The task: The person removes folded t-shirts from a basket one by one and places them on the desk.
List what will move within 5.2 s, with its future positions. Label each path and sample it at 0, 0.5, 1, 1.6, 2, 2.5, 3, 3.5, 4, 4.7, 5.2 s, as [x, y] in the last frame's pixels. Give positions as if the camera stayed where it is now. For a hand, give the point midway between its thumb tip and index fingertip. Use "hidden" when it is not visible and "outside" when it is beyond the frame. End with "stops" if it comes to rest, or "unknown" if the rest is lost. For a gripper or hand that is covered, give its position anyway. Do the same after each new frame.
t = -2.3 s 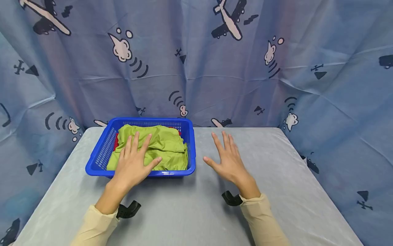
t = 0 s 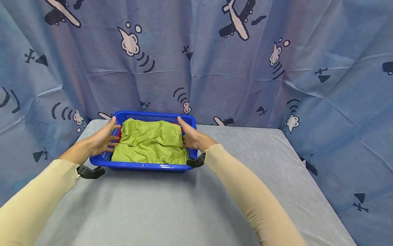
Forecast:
lime green folded t-shirt: [151, 142] [151, 142] [150, 142] [150, 142] [148, 141] [147, 141] [145, 141] [144, 142] [145, 134] [151, 126] [165, 122]
left hand: [126, 121] [131, 123] [138, 131] [139, 140] [135, 136] [133, 134] [133, 136] [133, 135] [129, 125] [133, 117] [147, 113]
right hand: [186, 121] [183, 120] [171, 137] [172, 141] [174, 137] [173, 132] [166, 146] [170, 144] [172, 131] [181, 122] [194, 116]

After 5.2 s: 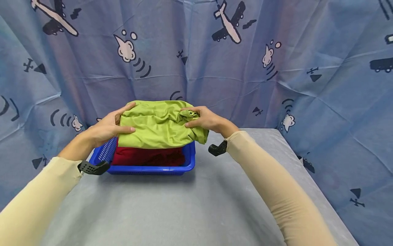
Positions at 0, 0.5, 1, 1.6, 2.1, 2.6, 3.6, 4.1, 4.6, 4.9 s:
lime green folded t-shirt: [161, 124] [180, 124] [199, 122] [215, 125] [224, 126] [227, 133] [222, 137] [219, 138] [217, 141] [217, 141]
left hand: [143, 116] [163, 117] [181, 116] [198, 119] [208, 120] [215, 126] [212, 129] [213, 129] [215, 122] [210, 123]
right hand: [189, 118] [206, 117] [222, 116] [236, 117] [245, 119] [247, 126] [242, 132] [240, 132] [247, 129] [245, 128]

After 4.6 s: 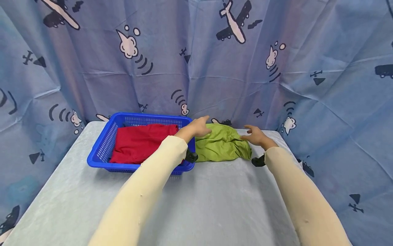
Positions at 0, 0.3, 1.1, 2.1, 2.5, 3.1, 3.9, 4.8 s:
left hand: [217, 123] [211, 123] [188, 132] [147, 138] [133, 137] [129, 137] [129, 136] [139, 142]
right hand: [249, 131] [247, 129] [227, 131] [204, 133] [189, 134] [179, 132] [180, 131] [168, 137]

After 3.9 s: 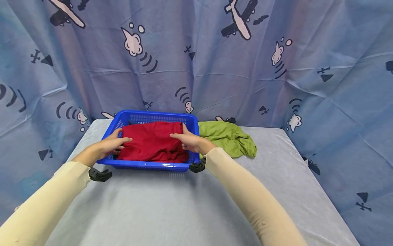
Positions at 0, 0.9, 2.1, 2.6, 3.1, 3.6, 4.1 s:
red folded t-shirt: [153, 142] [152, 142] [150, 142] [148, 139] [148, 137] [151, 134] [152, 133]
left hand: [134, 134] [144, 140] [142, 138] [138, 131] [137, 127] [138, 123] [140, 121]
right hand: [184, 129] [173, 135] [173, 134] [175, 130] [178, 126] [181, 123] [183, 122]

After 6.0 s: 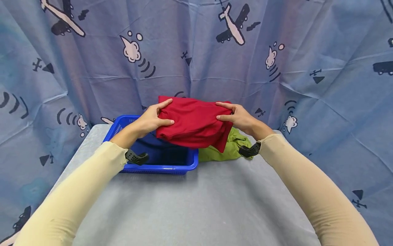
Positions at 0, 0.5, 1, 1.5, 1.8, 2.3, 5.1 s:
red folded t-shirt: [195, 122] [210, 123] [226, 125] [240, 129] [248, 130] [261, 134] hidden
left hand: [180, 110] [195, 111] [212, 113] [225, 119] [232, 121] [244, 127] [249, 159]
right hand: [223, 110] [237, 110] [253, 113] [266, 115] [273, 115] [285, 119] unknown

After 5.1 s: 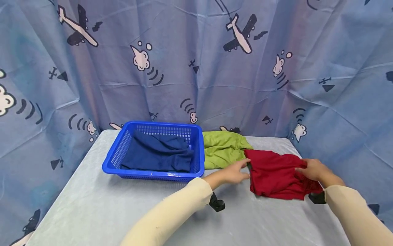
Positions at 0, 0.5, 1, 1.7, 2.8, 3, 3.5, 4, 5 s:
left hand: [256, 167] [249, 163] [230, 157] [195, 147] [175, 145] [172, 144] [162, 141] [148, 147] [150, 144]

